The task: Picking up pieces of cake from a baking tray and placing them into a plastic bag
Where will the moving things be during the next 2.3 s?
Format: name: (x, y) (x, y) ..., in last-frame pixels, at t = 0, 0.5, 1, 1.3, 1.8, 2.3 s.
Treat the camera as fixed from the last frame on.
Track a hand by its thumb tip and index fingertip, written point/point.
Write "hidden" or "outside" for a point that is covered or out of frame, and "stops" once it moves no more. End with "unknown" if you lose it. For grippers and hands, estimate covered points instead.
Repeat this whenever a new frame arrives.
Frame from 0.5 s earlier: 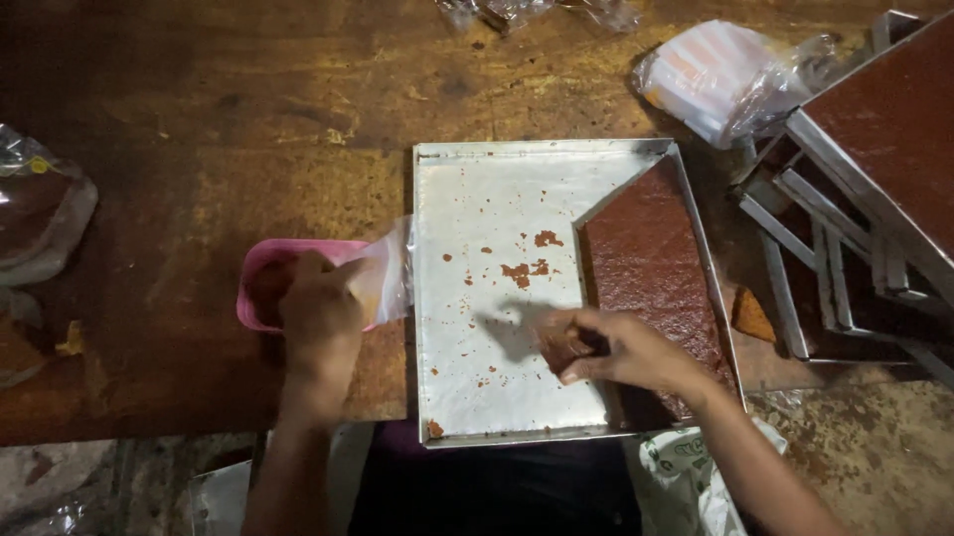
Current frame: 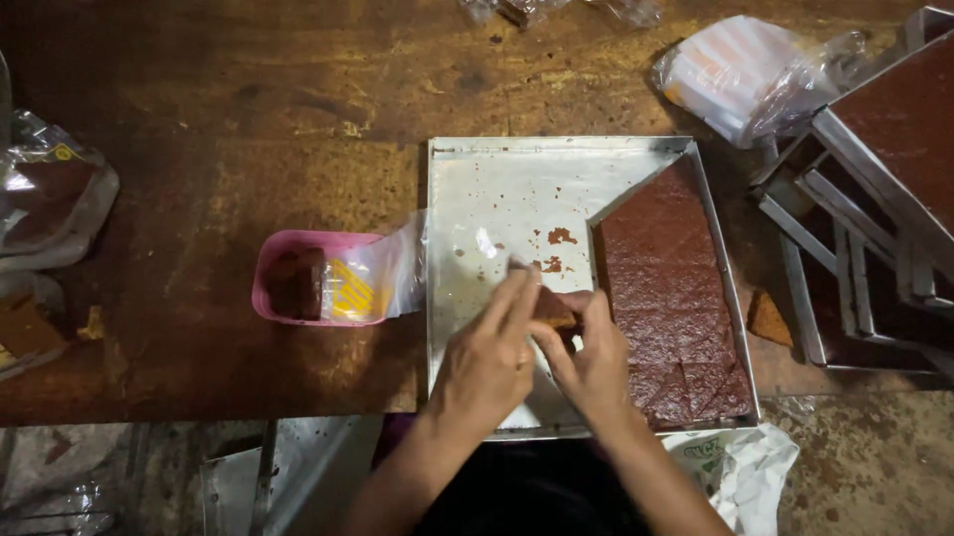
brown cake piece: (553, 310) (558, 344) hidden hidden hidden hidden
brown cake piece: (675, 176) (675, 176) (686, 177) (656, 185) (561, 285) (679, 113)
small clear plastic bag: (492, 259) (538, 340) hidden hidden hidden hidden
small clear plastic bag: hidden hidden (396, 262) (388, 262) (518, 252) (660, 87)
left hand: (512, 342)/(528, 268) (542, 343)/(562, 305) (373, 254)/(380, 264) (360, 261)/(372, 259) (521, 317)/(537, 248) (366, 255)/(394, 214)
right hand: (525, 333)/(546, 298) (583, 347)/(555, 351) (684, 180)/(666, 155) (639, 215)/(640, 191) (537, 309)/(559, 287) (657, 143)/(650, 118)

